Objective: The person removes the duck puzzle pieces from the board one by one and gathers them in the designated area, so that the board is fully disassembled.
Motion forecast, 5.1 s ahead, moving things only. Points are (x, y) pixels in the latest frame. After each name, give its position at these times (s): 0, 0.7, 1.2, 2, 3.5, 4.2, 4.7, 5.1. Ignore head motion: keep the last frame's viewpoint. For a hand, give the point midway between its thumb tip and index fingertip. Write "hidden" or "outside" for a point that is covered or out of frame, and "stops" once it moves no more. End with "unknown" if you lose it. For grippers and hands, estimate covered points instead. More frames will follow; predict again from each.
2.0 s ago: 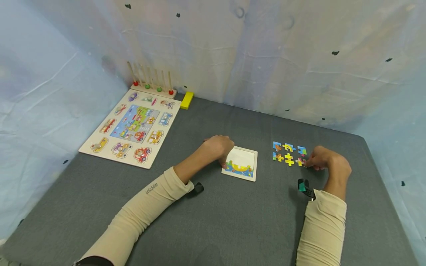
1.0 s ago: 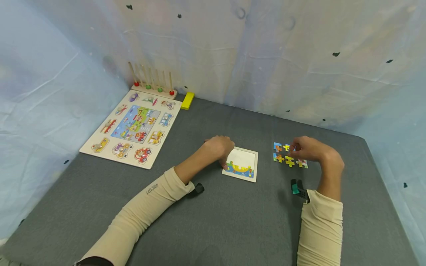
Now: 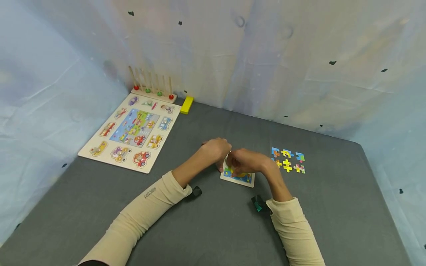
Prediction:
blue and green jigsaw corner piece: (228, 171) (231, 172) (253, 160) (276, 177) (273, 174) stops
right hand: (228, 173) (231, 171) (252, 162) (278, 177) (274, 177) (239, 178) stops

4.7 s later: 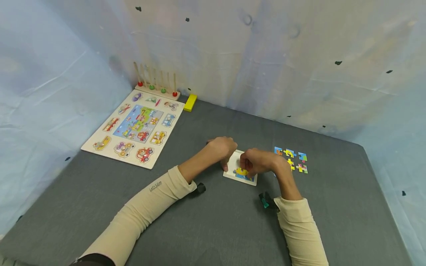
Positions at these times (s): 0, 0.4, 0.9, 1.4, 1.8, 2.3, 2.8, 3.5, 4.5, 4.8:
yellow jigsaw piece with blue edge: (240, 173) (244, 175) (257, 164) (291, 175) stops
right hand: (243, 176) (244, 177) (259, 168) (290, 173) (295, 178) (294, 183) (294, 182) (259, 171) (253, 177) (253, 177)

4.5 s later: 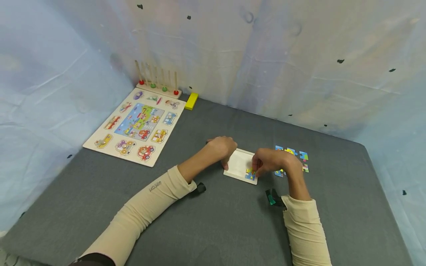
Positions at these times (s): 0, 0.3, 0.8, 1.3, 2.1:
blue, yellow and green jigsaw corner piece: (250, 174) (250, 175) (250, 174) (258, 167) (305, 178)
right hand: (254, 176) (254, 176) (251, 174) (258, 166) (304, 175)

